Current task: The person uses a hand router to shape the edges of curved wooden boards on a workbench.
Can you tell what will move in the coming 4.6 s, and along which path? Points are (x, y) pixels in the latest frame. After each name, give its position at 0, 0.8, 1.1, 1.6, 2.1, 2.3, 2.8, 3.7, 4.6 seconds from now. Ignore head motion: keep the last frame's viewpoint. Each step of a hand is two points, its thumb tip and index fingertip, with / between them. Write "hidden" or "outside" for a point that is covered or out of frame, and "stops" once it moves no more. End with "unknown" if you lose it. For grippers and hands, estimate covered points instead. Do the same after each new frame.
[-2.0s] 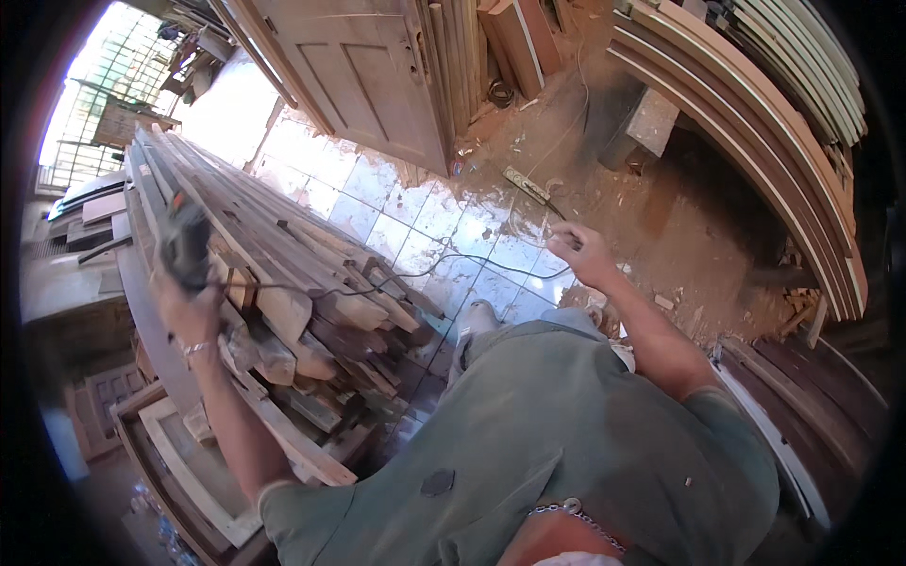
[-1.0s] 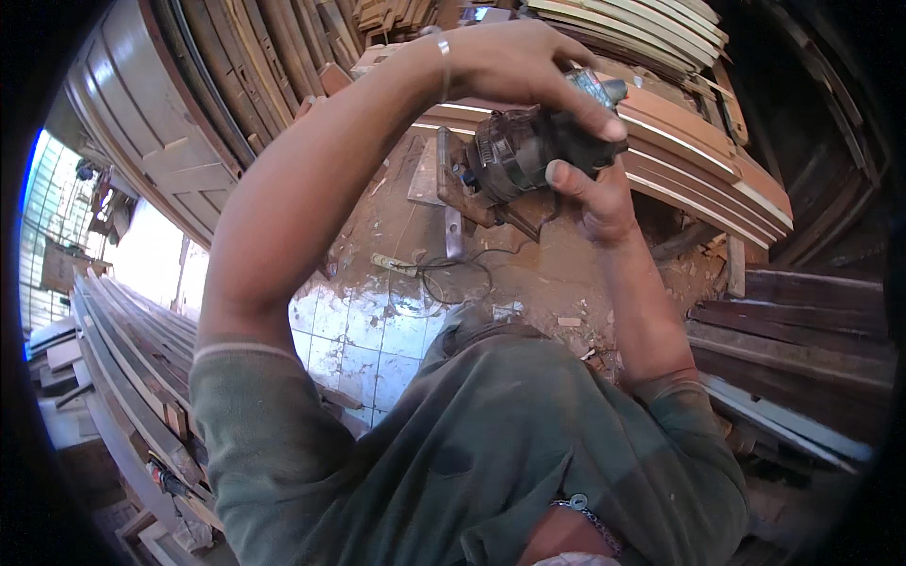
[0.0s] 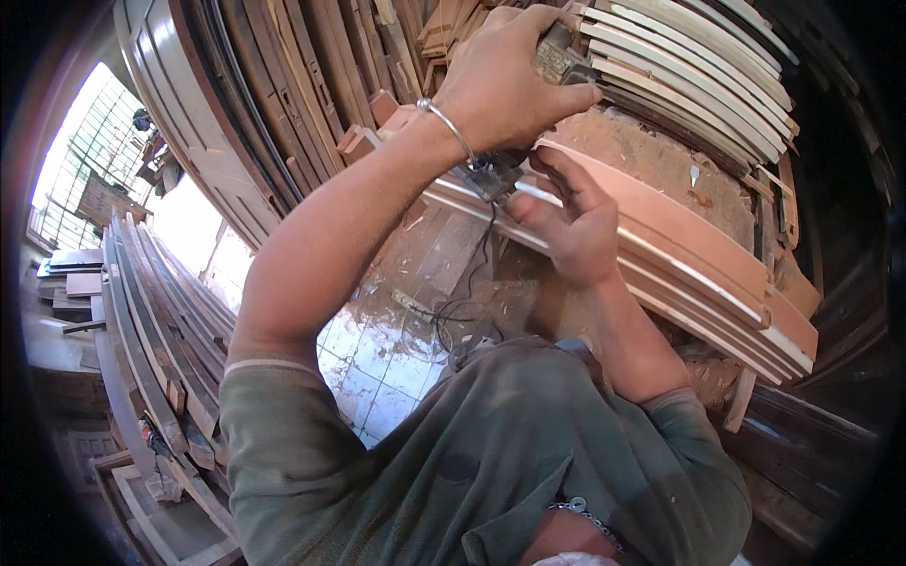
hand router with power cord: (545, 78) (602, 110) (647, 44) (576, 123) (673, 179) (747, 211) (782, 219) (726, 86) (611, 133)
curved wooden board with notched ends: (623, 198) (623, 198) (623, 198) (623, 198) (623, 198) (623, 198) (623, 198) (623, 198) (521, 248)
left hand: (594, 94)/(564, 27) (683, 85)/(632, 41) (670, 67)/outside (701, 158)/(730, 106) (772, 274)/(807, 235) (782, 292)/(814, 255) (778, 268)/(821, 236) (758, 126)/(712, 44) (369, 143)/(381, 148)
right hand: (522, 195)/(534, 158) (582, 180)/(592, 141) (627, 202)/(608, 167) (557, 220)/(586, 169) (611, 238)/(633, 196) (627, 234)/(653, 195) (686, 218)/(702, 189) (698, 106)/(697, 90) (587, 178)/(579, 150)

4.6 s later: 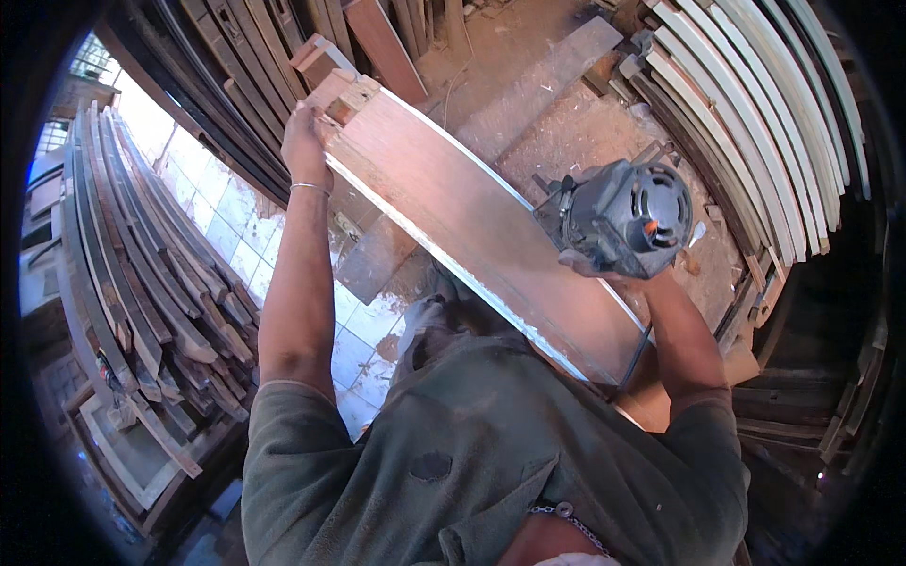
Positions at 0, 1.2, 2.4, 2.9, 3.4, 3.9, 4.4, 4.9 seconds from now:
hand router with power cord: (623, 216) (610, 258) (476, 94) (335, 29) (618, 77) (720, 338) (695, 378) (695, 383)
curved wooden board with notched ends: (474, 226) (466, 217) (456, 204) (455, 194) (497, 235) (497, 235) (543, 293) (508, 273)
left hand: (300, 105)/(319, 105) (313, 100)/(324, 103) (322, 96)/(333, 104) (314, 92)/(327, 97) (541, 332)/(544, 300) (583, 361)/(577, 338) (490, 231)/(416, 219) (446, 237)/(413, 229)
right hand: (558, 261)/(568, 216) (568, 296)/(581, 218) (435, 156)/(431, 126) (336, 80)/(364, 23) (546, 84)/(563, 33) (681, 371)/(675, 332) (664, 399)/(682, 348) (659, 390)/(690, 356)

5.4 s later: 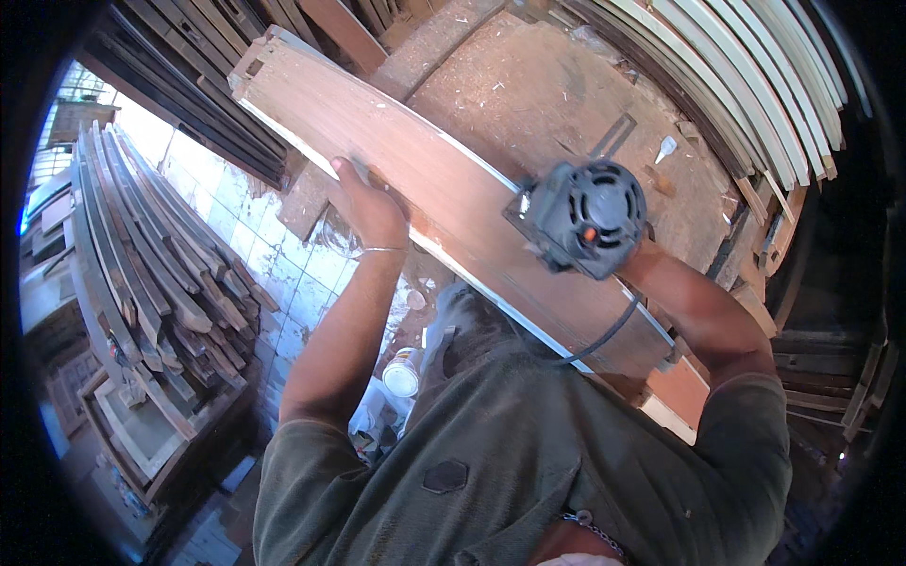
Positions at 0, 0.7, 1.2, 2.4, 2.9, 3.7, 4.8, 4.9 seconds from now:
hand router with power cord: (583, 216) (378, 39) (735, 209) (698, 381) (666, 338) (713, 306) (704, 372) (700, 370)
curved wooden board with notched ends: (453, 205) (450, 196) (450, 196) (459, 242) (468, 243) (565, 294) (496, 260) (489, 255)
left hand: (330, 164)/(348, 156) (433, 248)/(378, 212) (610, 421)/(614, 393) (434, 227)/(430, 223) (415, 236)/(407, 226) (387, 281)/(380, 262) (405, 208)/(386, 206) (412, 207)/(396, 208)
right hand: (540, 256)/(527, 218) (367, 106)/(392, 40) (667, 247)/(662, 203) (681, 360)/(693, 340) (638, 320)/(640, 296) (672, 332)/(674, 270) (677, 371)/(696, 332) (674, 362)/(691, 328)

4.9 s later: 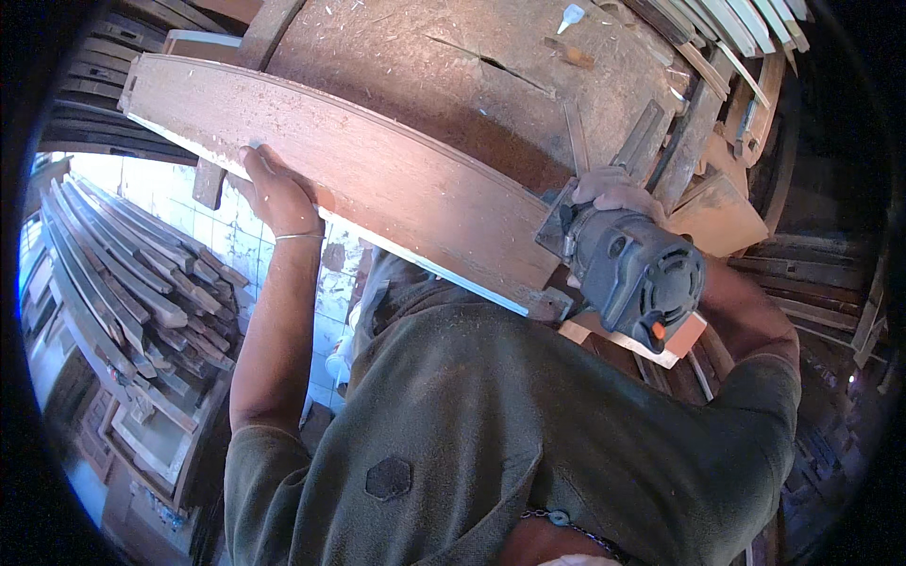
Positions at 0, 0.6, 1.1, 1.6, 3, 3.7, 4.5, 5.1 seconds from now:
hand router with power cord: (630, 269) (405, 82) (773, 182) (669, 236) (606, 253) (531, 204) (304, 79) (259, 50)
curved wooden board with notched ends: (361, 170) (363, 175) (359, 164) (359, 164) (359, 164) (324, 159) (262, 118) (247, 111)
left hand: (255, 146)/(262, 152) (243, 158)/(234, 165) (645, 355)/(645, 266) (508, 389)/(518, 351) (246, 193)/(256, 186) (155, 125)/(170, 109) (179, 120)/(186, 123) (110, 107)/(124, 95)
right hand: (591, 260)/(599, 206) (403, 177)/(394, 70) (641, 186)/(641, 127) (614, 281)/(619, 209) (576, 253)/(579, 187) (473, 210)/(495, 135) (290, 121)/(274, 46) (239, 90)/(262, 34)

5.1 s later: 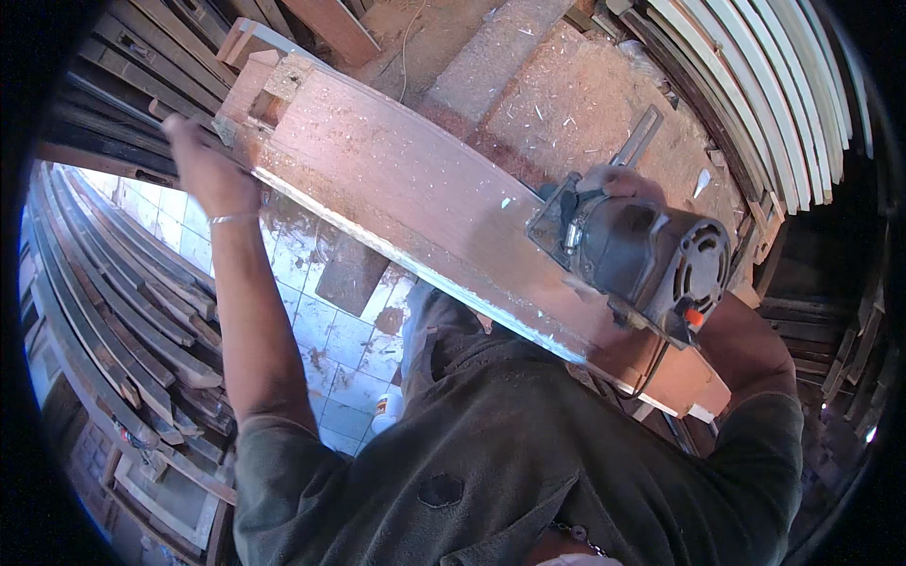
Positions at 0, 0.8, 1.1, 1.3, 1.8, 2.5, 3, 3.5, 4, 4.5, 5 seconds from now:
hand router with power cord: (644, 258) (513, 119) (408, 39) (299, 16) outside (773, 427) (752, 435) (736, 455) (713, 506) (730, 505) (795, 371)
curved wooden board with notched ends: (425, 205) (421, 194) (424, 195) (432, 194) (453, 191) (580, 298) (579, 313) (594, 311) (653, 134) (647, 94) (609, 60)
left hand: (181, 125)/(200, 107) (213, 113)/(238, 102) (195, 119)/(247, 101) (249, 113)/(241, 110) (197, 98)/(224, 86) (560, 345)/(635, 277) (526, 342)/(618, 290) (537, 337)/(624, 287) (618, 146)/(683, 134) (625, 128)/(655, 111) (447, 5)/outside
right hand: (604, 283)/(597, 194) (439, 180)/(427, 87) (366, 150)/(357, 53) (279, 106)/(288, 6) (483, 10)/(502, 37) (790, 436)/(795, 417) (753, 427)/(760, 429) (743, 455)/(744, 444) (722, 496)/(723, 489) (734, 492)/(737, 491) (794, 372)/(797, 343)

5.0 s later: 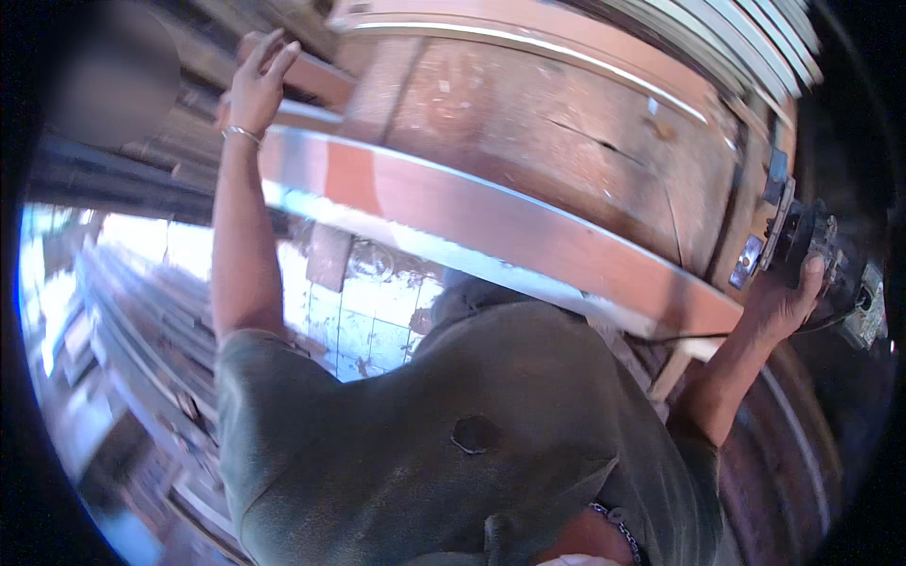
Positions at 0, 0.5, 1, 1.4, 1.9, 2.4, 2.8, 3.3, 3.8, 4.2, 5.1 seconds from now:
hand router with power cord: (818, 262) (601, 67) (442, 80) (438, 123) (417, 140) (390, 123) (330, 101) (224, 100) (303, 15) (634, 138) (582, 198)
curved wooden board with pale edge: (474, 226) (423, 205) (405, 191) (408, 192) (400, 195) (395, 191) (413, 190) (408, 186) (417, 195) (468, 208) (462, 207)
left hand: (295, 56)/(286, 40) (222, 189)/(241, 177) (218, 188)/(247, 175) (230, 173)/(242, 174) (233, 178)/(243, 172) (228, 175)/(244, 174) (234, 173)/(247, 173) (231, 172)/(246, 171) (229, 178)/(220, 190) (323, 189)/(293, 202) (319, 192)/(296, 205)
right hand: (813, 261)/(811, 224) (543, 106)/(546, 84) (409, 148)/(424, 137) (414, 186)/(386, 138) (389, 184)/(381, 141) (369, 169)/(356, 135) (328, 164)/(307, 145) (233, 141)/(226, 104) (282, 81)/(298, 67) (580, 197)/(583, 171) (542, 236)/(530, 176)

